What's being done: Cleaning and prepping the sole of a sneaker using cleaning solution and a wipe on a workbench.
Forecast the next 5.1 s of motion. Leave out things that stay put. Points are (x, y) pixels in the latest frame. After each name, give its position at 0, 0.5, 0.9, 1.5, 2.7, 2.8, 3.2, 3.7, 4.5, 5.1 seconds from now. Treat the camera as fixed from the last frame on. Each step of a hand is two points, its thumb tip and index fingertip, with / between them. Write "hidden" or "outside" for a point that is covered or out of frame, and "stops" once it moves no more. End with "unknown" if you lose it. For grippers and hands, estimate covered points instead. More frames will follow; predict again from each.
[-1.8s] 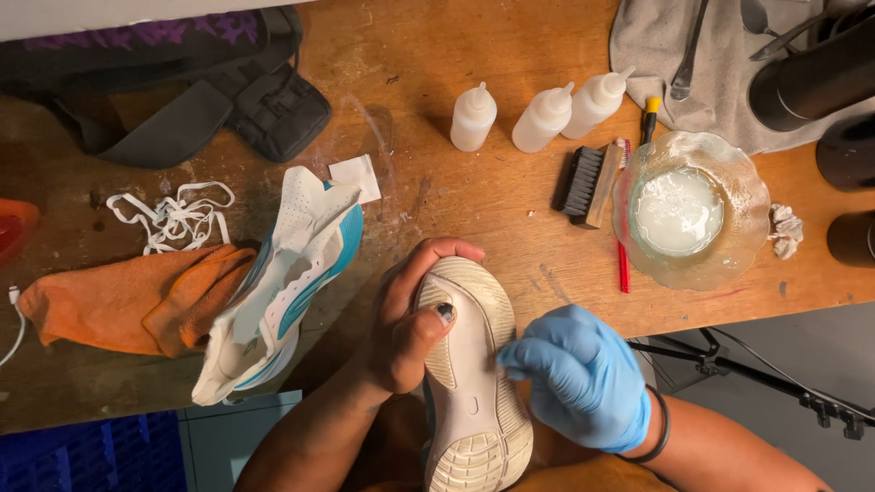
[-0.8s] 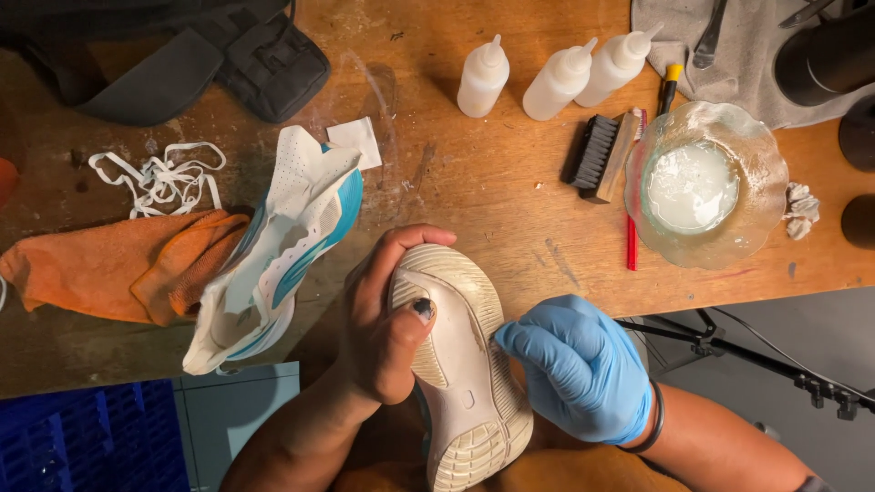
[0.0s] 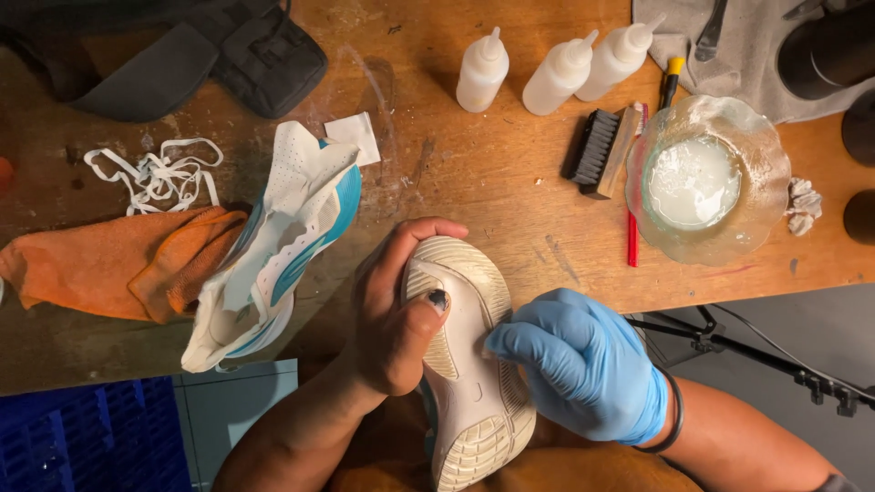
white and teal sneaker: (469, 362) (470, 359) (471, 362) (479, 364) (479, 353) (472, 352) (485, 346) stops
small crumpled wipe: (488, 351) (529, 322) (514, 332) (511, 343) (504, 321) (503, 319) (507, 308) (513, 293) hidden hidden
left hand: (433, 305)/(460, 237) (431, 304)/(465, 239) (433, 310)/(465, 244) (437, 310)/(480, 247) (441, 291)/(485, 235) (435, 291)/(478, 235) (451, 287)/(494, 234) (452, 282)/(496, 230) (444, 273)/(483, 227) (445, 270)/(485, 226)
right hand: (520, 343)/(500, 329) (542, 313)/(536, 313) (532, 335)/(516, 321) (556, 333)/(513, 335) (541, 313)/(497, 314) (555, 306)/(511, 311) (548, 300)/(509, 301) (558, 286)/(522, 284) (540, 333)/(504, 333) (536, 362)/(500, 354)

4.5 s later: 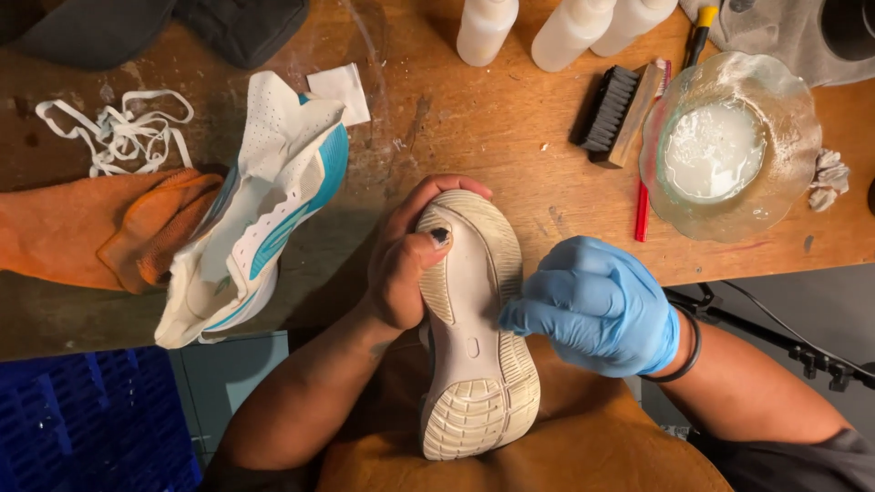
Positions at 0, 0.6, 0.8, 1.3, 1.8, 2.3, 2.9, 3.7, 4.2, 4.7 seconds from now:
white and teal sneaker: (474, 325) (476, 322) (469, 322) (473, 317) (435, 346) (401, 346) (405, 337) (485, 366) (475, 342) (477, 355)
small crumpled wipe: hidden hidden (547, 261) (595, 280) (667, 308) (522, 203) (519, 230) (512, 207) stops
yellow-capped black screwdriver: (697, 40) (697, 40) (697, 40) (697, 40) (697, 40) (697, 40) (697, 40) (780, 95) outside (606, 347)
left hand: (437, 248)/(481, 196) (438, 245)/(483, 194) (432, 245)/(479, 193) (433, 236)/(478, 189) (358, 280)/(419, 198) (304, 281)/(354, 208) (389, 295)/(394, 256) (437, 245)/(499, 245) (435, 207)/(485, 217) (431, 232)/(485, 232)
right hand: (540, 311)/(502, 311) (535, 342)/(497, 332) (574, 242)/(560, 258) (533, 301)/(493, 303) (640, 312)/(627, 306) (499, 192)/(492, 186) (507, 220)/(508, 223) (672, 4)/(722, 22) (858, 166)/outside (645, 378)/(657, 378)

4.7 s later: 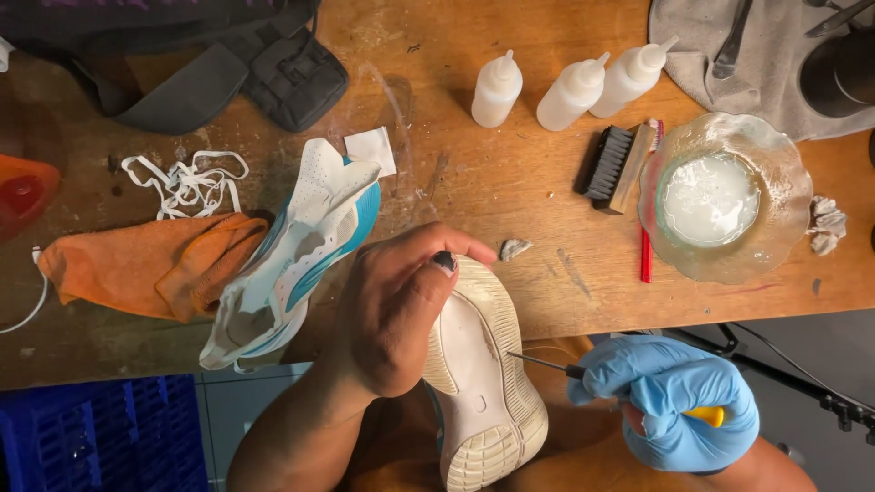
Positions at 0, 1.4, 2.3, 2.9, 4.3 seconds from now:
white and teal sneaker: (481, 374) (492, 384) (470, 382) (433, 372) (505, 393)
yellow-capped black screwdriver: (602, 379) (584, 396) (626, 263) (572, 200) (572, 200)
left hand: (444, 270)/(490, 272) (458, 275)/(499, 281) (415, 267)/(476, 270) (342, 246)/(431, 245) (459, 267)/(510, 264)
right hand: (638, 408)/(647, 407) (641, 475)/(628, 471) (602, 277)/(626, 244) (525, 248)/(520, 239) (529, 302)/(501, 302)

